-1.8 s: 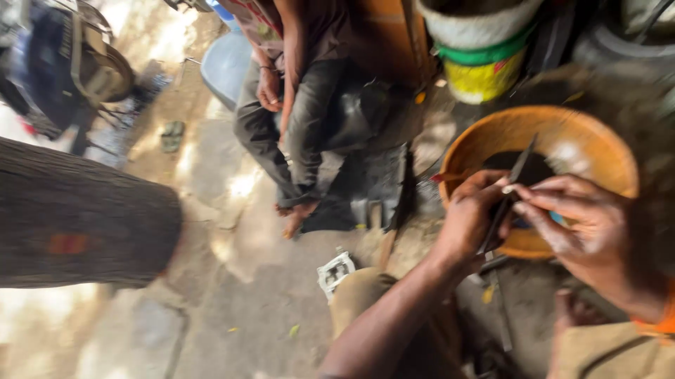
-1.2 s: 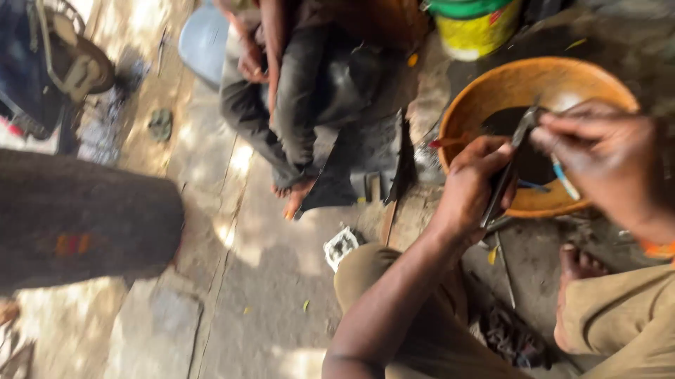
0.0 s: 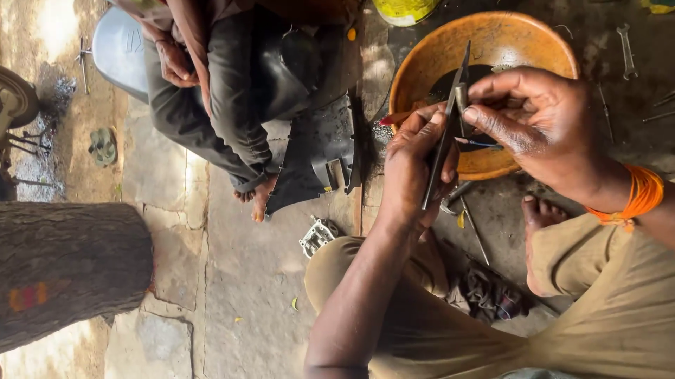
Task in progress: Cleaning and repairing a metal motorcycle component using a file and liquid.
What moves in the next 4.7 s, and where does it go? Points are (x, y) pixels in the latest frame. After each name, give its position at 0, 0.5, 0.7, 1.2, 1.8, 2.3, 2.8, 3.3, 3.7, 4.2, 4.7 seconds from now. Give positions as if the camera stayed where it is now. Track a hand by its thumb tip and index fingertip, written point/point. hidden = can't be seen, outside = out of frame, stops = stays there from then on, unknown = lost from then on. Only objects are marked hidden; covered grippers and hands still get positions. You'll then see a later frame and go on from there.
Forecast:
flat metal file: (447, 126) (452, 128) (448, 130) (446, 128) (449, 137) (450, 126) (457, 136) (460, 137) (447, 130) (453, 139) (445, 149)
cylindrical steel pin: (462, 102) (459, 108) (457, 106) (447, 117) (458, 103) (466, 92) (452, 117) (468, 109) (443, 121) (441, 138) (434, 139)
left hand: (435, 112)/(455, 109) (439, 115)/(458, 112) (438, 115)/(459, 111) (436, 115)/(456, 111) (440, 122)/(454, 114) (438, 121)/(456, 120) (446, 119)/(463, 123) (447, 122)/(468, 120) (437, 122)/(455, 115) (438, 120)/(452, 120) (436, 132)/(447, 133)
right hand: (472, 117)/(472, 95) (472, 127)/(470, 97) (471, 121)/(471, 99) (464, 136)/(463, 116) (467, 110)/(465, 92) (481, 119)/(476, 105) (470, 132)/(463, 108) (478, 123)/(479, 107) (464, 132)/(461, 111) (464, 138)/(460, 122) (461, 148)/(452, 131)

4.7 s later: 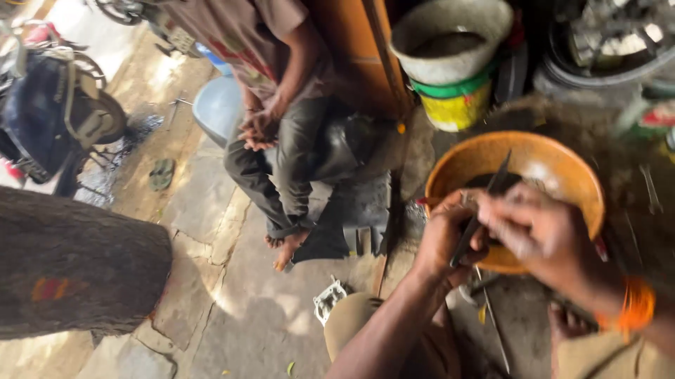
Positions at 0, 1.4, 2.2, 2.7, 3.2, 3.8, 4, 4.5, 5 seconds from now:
flat metal file: (480, 211) (485, 200) (478, 187) (477, 192) (489, 184) (494, 229) (491, 234) (486, 233) (482, 231)
cylindrical steel pin: (471, 199) (470, 197) (500, 169) (487, 170) (488, 172) (517, 162) (518, 155) (526, 151) (500, 157)
left hand: (474, 195)/(483, 198) (471, 191)/(485, 188) (465, 177)/(489, 176) (467, 184)/(483, 183) (475, 188)/(490, 183) (498, 212)/(503, 209) (501, 226)/(496, 231) (493, 224)/(481, 222) (501, 169)/(509, 159)
right hand: (495, 210)/(488, 195) (493, 211)/(486, 188) (512, 181)/(500, 157) (497, 196)/(487, 179) (499, 197)/(478, 183) (551, 146)/(527, 153) (549, 146)/(522, 151) (555, 155)/(533, 145) (524, 162)/(512, 151)

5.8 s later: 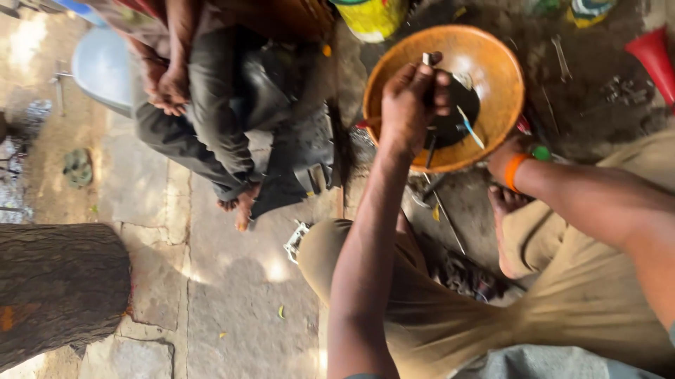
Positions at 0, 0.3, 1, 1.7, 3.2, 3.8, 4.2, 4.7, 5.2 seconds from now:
cylindrical steel pin: (427, 65) (434, 67) (416, 76) (435, 67) (433, 70) (429, 64) (433, 77) (437, 70) (434, 68)
clear plastic bottle with green cap: (533, 154) (535, 156) (539, 5) (541, 14) (552, 9) (545, 7) (543, 9) (535, 16) (528, 22)
left hand: (424, 65)/(437, 60) (445, 80)/(446, 58) (420, 75)/(423, 64) (430, 64)/(440, 59) (440, 70)/(440, 54) (439, 75)/(437, 59) (424, 61)/(441, 73) (429, 64)/(442, 70) (433, 70)/(439, 59)
right hand: (496, 170)/(499, 164) (496, 170)/(495, 163) (552, 0)/(542, 2) (514, 32)/(524, 16) (534, 32)/(559, 8) (532, 29)/(555, 3) (541, 36)/(552, 19) (525, 43)/(546, 20) (520, 43)/(537, 23)

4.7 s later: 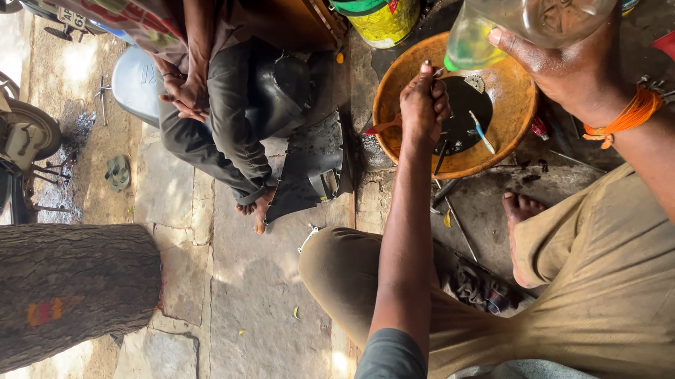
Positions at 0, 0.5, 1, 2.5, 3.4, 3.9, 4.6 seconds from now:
cylindrical steel pin: (433, 73) (432, 70) (426, 73) (431, 42) (433, 46) (443, 59) (447, 60)
clear plastic bottle with green cap: (512, 21) (508, 27) (505, 28) hidden (478, 226) stops
left hand: (425, 66)/(440, 72) (430, 72)/(437, 61) (427, 70)/(433, 62) (425, 46)/(423, 31) (418, 54)/(416, 37) (438, 76)/(431, 63) (448, 77)/(443, 63)
right hand: (509, 47)/(529, 24) (506, 47)/(523, 27) (505, 45)/(519, 28) (486, 223)/(482, 216) (478, 95)/(489, 83) (460, 56)/(455, 38) (460, 52)/(462, 36)

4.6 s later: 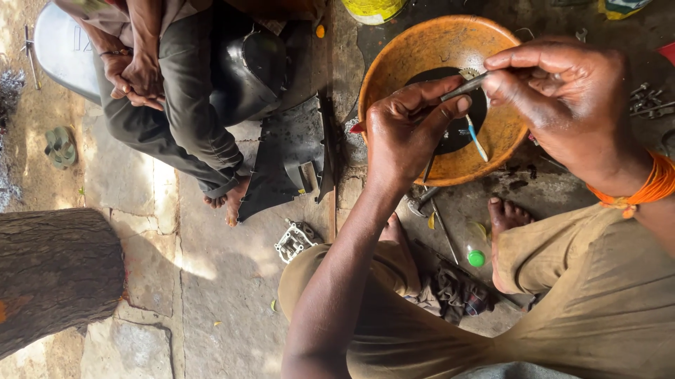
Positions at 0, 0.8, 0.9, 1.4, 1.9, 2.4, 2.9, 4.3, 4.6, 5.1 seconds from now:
left hand: (464, 105)/(457, 84) (458, 106)/(451, 82) (459, 105)/(452, 82) (466, 107)/(460, 84) (468, 108)/(461, 83) (468, 110)/(463, 86) (468, 109)/(464, 85) (466, 101)/(463, 82) (469, 100)/(465, 87) (464, 95)/(468, 102)
right hand: (488, 86)/(493, 64) (491, 82)/(491, 66) (491, 85)/(492, 68) (497, 82)/(491, 79) (494, 87)/(487, 76) (490, 90)/(483, 75) (489, 91)/(480, 78) (480, 92)/(478, 76) (491, 81)/(486, 71) (487, 87)/(479, 74)

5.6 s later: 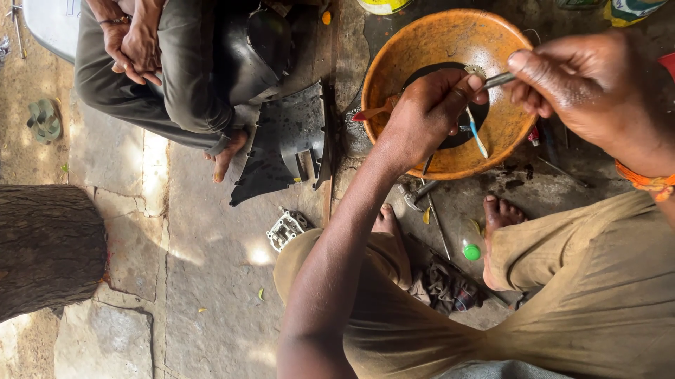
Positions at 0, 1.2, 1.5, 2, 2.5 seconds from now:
cylindrical steel pin: (498, 80) (483, 92) (481, 93) (487, 90) (479, 95)
left hand: (477, 79)/(479, 101) (471, 72)/(465, 115) (471, 71)/(466, 116) (477, 73)/(468, 114) (472, 73)/(460, 116)
right hand: (524, 67)/(511, 77) (502, 93)/(496, 74) (503, 95)/(498, 78) (514, 77)/(505, 89) (503, 98)/(496, 85)

